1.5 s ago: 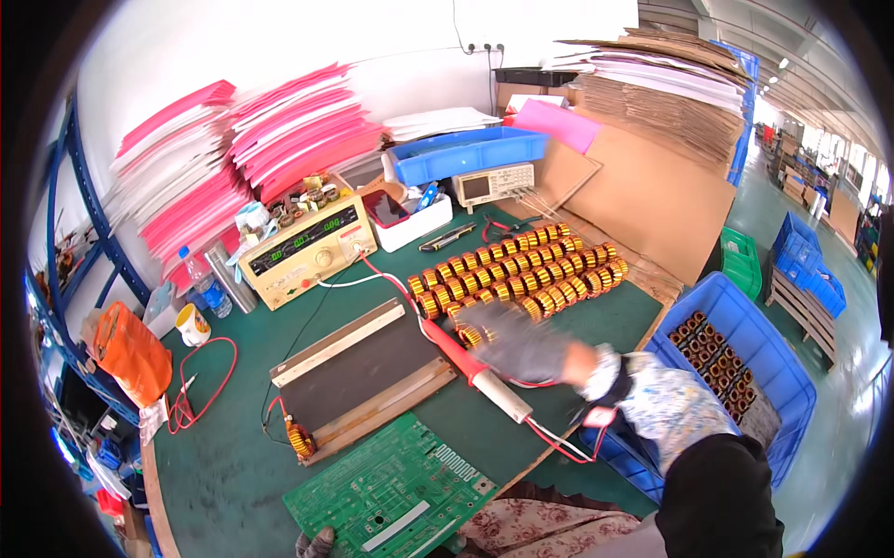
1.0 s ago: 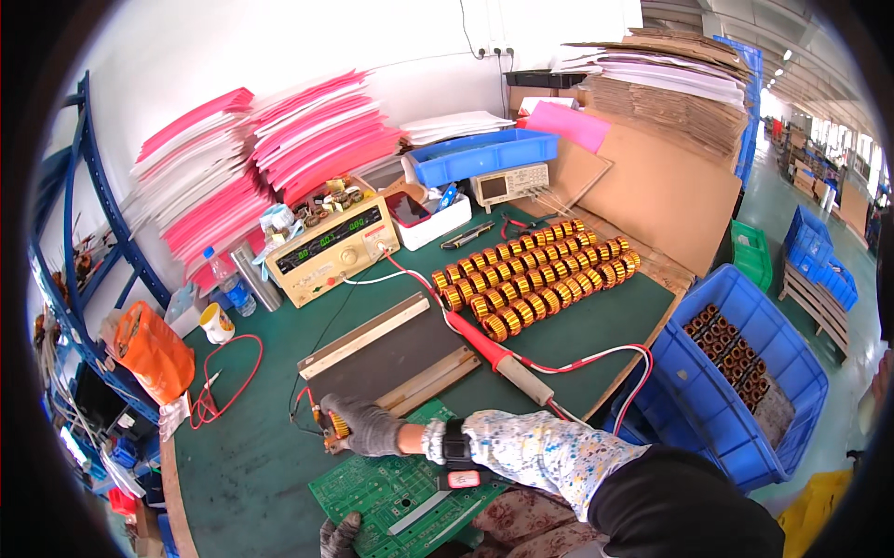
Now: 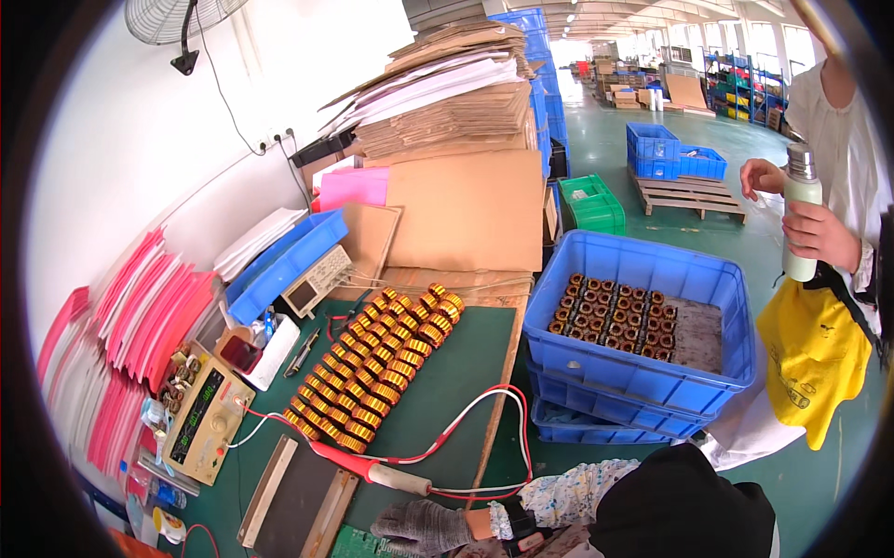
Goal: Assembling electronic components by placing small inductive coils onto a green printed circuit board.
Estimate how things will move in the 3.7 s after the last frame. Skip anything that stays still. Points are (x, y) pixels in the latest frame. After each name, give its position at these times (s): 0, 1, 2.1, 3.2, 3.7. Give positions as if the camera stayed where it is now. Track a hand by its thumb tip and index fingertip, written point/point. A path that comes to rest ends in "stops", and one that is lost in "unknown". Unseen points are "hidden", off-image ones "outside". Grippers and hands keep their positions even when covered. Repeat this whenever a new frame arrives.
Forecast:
green printed circuit board: (366, 545) outside outside outside outside
yellow copper-wound coil: hidden (411, 530) hidden outside (484, 286)
right hand: (395, 536)/(383, 523) (400, 538)/(396, 532) outside outside (483, 294)/(478, 273)

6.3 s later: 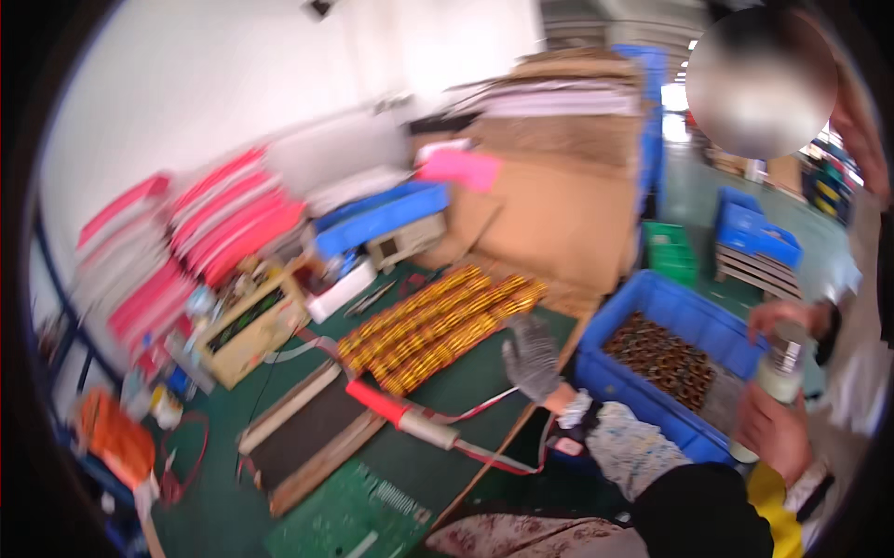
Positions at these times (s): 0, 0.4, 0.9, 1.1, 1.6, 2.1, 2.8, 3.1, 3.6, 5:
green printed circuit board: (349, 522) (358, 542) (358, 536) (355, 539) (347, 543) stops
yellow copper-wound coil: hidden hidden hidden hidden hidden outside (312, 488) (315, 513) (311, 542) (288, 504)
right hand: (500, 354)/(499, 341) (392, 542)/(378, 532) (395, 535)/(381, 528) (397, 536)/(382, 528) (397, 540)/(379, 531) outside (323, 492)/(301, 477) (331, 520)/(303, 505) (346, 555)/(301, 543) (303, 505)/(282, 483)

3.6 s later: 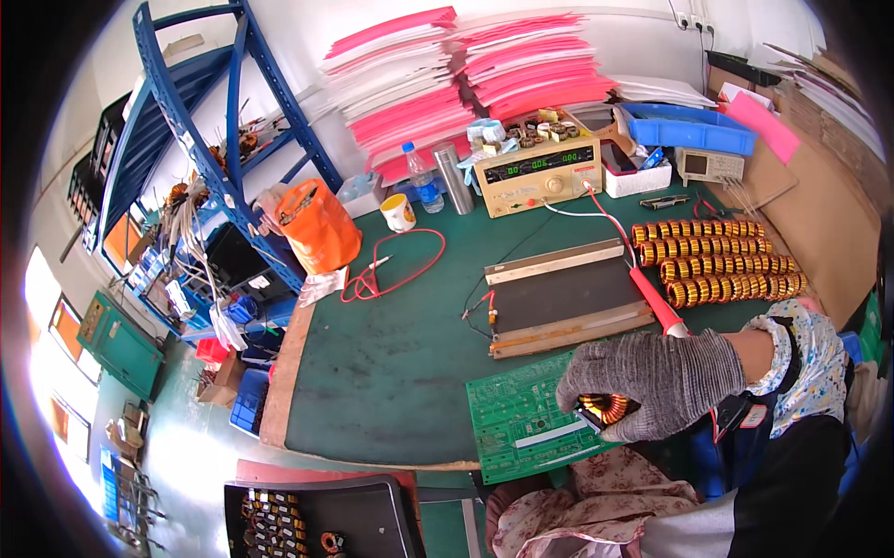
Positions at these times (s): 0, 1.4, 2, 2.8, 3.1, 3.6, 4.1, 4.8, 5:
yellow copper-wound coil: (603, 407) (503, 346) (501, 335) stops
yellow copper-wound coil: hidden (302, 511) (515, 394) (542, 324) (529, 338) (518, 332) stops
yellow copper-wound coil: hidden (330, 536) (507, 415) (465, 411) (464, 411) (494, 408) (542, 334) (535, 328) (535, 328)
left hand: outside/(344, 555) (347, 517)/(329, 482) (506, 424)/(511, 365) (469, 417)/(478, 393) (462, 415)/(477, 391) (495, 419)/(497, 381) (496, 417)/(484, 379) (512, 441)/(505, 392) (397, 491)/(387, 458)
right hand: (607, 432)/(576, 403) (515, 354)/(508, 324) (527, 369)/(508, 376) (525, 345)/(533, 319) (535, 343)/(520, 313) (506, 408)/(497, 390) (546, 344)/(536, 309) (551, 415)/(544, 393) (552, 416)/(543, 396)

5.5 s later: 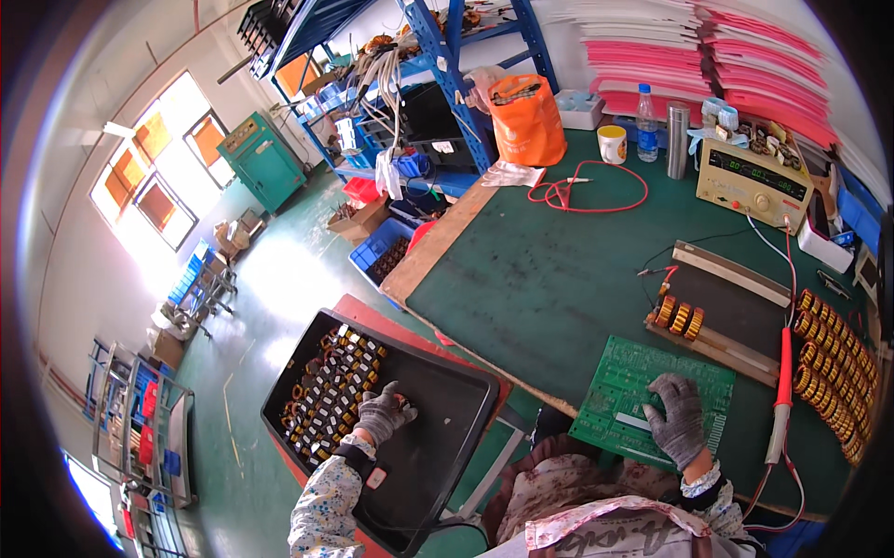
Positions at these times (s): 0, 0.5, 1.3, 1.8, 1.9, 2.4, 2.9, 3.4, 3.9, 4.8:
yellow copper-wound coil: (401, 405) (545, 466) (634, 415) (646, 418) (649, 418) (714, 359) (696, 330) (705, 330) stops
yellow copper-wound coil: (359, 435) (359, 435) (362, 439) (364, 442) (362, 439) (418, 439) (420, 437) (429, 433) (440, 428) (713, 339)
yellow copper-wound coil: hidden (352, 455) (357, 462) (379, 462) (384, 462) (408, 460) hidden hidden hidden hidden
left hand: (414, 418)/(400, 391) (542, 483)/(558, 457) (368, 476)/(354, 440) (370, 477)/(356, 439) (373, 472)/(360, 435) (409, 471)/(416, 436) (409, 446)/(412, 438) (401, 443)/(403, 435) (434, 431)/(439, 415) (603, 379)/(631, 371)
right hand: (652, 410)/(656, 389) (584, 478)/(549, 440) (637, 429)/(633, 409) (645, 428)/(640, 413) (646, 429)/(642, 414) (693, 370)/(705, 339) (685, 345)/(697, 312) (693, 377)/(718, 346) (584, 438)/(578, 410) (697, 354)/(711, 316)

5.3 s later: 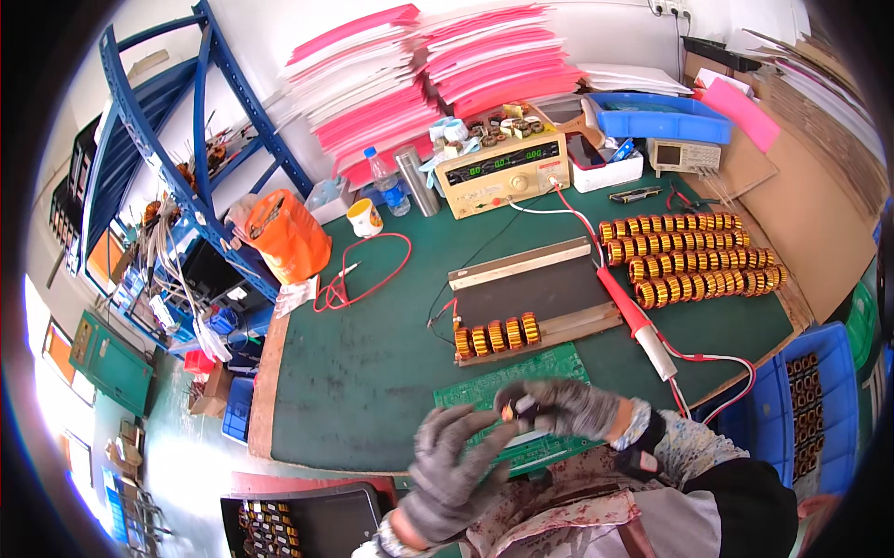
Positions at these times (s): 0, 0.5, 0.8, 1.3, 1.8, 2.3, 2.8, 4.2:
yellow copper-wound coil: (514, 410) (546, 324) stops
yellow copper-wound coil: hidden (366, 556) outside (367, 546) (526, 412) (604, 323) (589, 325) (559, 321)
left hand: (498, 468)/(506, 434) outside/(318, 547) outside (384, 548)/(360, 530) (332, 520)/(302, 497) (321, 556)/(290, 540) (311, 557)/(300, 542) (483, 466)/(475, 422)
right hand: (529, 391)/(503, 397) (550, 343)/(539, 301) (549, 346)/(542, 298) (510, 466)/(481, 436) (532, 418)/(497, 403) (612, 323)/(591, 307) (580, 338)/(578, 313) (493, 425)/(463, 400)

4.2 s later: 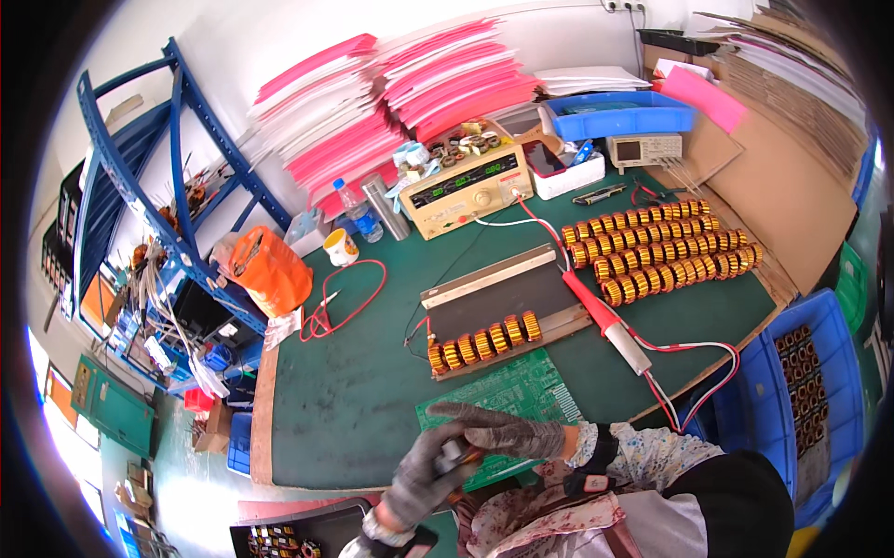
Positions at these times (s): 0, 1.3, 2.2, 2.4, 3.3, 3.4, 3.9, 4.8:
red test probe with cable: (606, 321) (606, 321) (604, 316) (605, 336) (626, 383) (627, 384) (625, 381) (617, 378)
yellow copper-wound coil: (458, 452) (558, 381) (564, 312) stops
yellow copper-wound coil: hidden (468, 436) (386, 439) (393, 438) hidden hidden hidden hidden
left hand: (471, 471)/(458, 428) (478, 411)/(467, 373) (364, 409)/(356, 395) (382, 414)/(370, 399) (383, 435)/(381, 417) (383, 437)/(382, 421) (407, 438)/(393, 414) (434, 457)/(427, 431)
right hand: (473, 430)/(446, 409) (553, 362)/(536, 364) (613, 348)/(623, 308) (611, 374)/(624, 335) (644, 430)/(646, 392) (643, 430)/(646, 392) (641, 428)/(641, 393) (627, 437)/(623, 388)

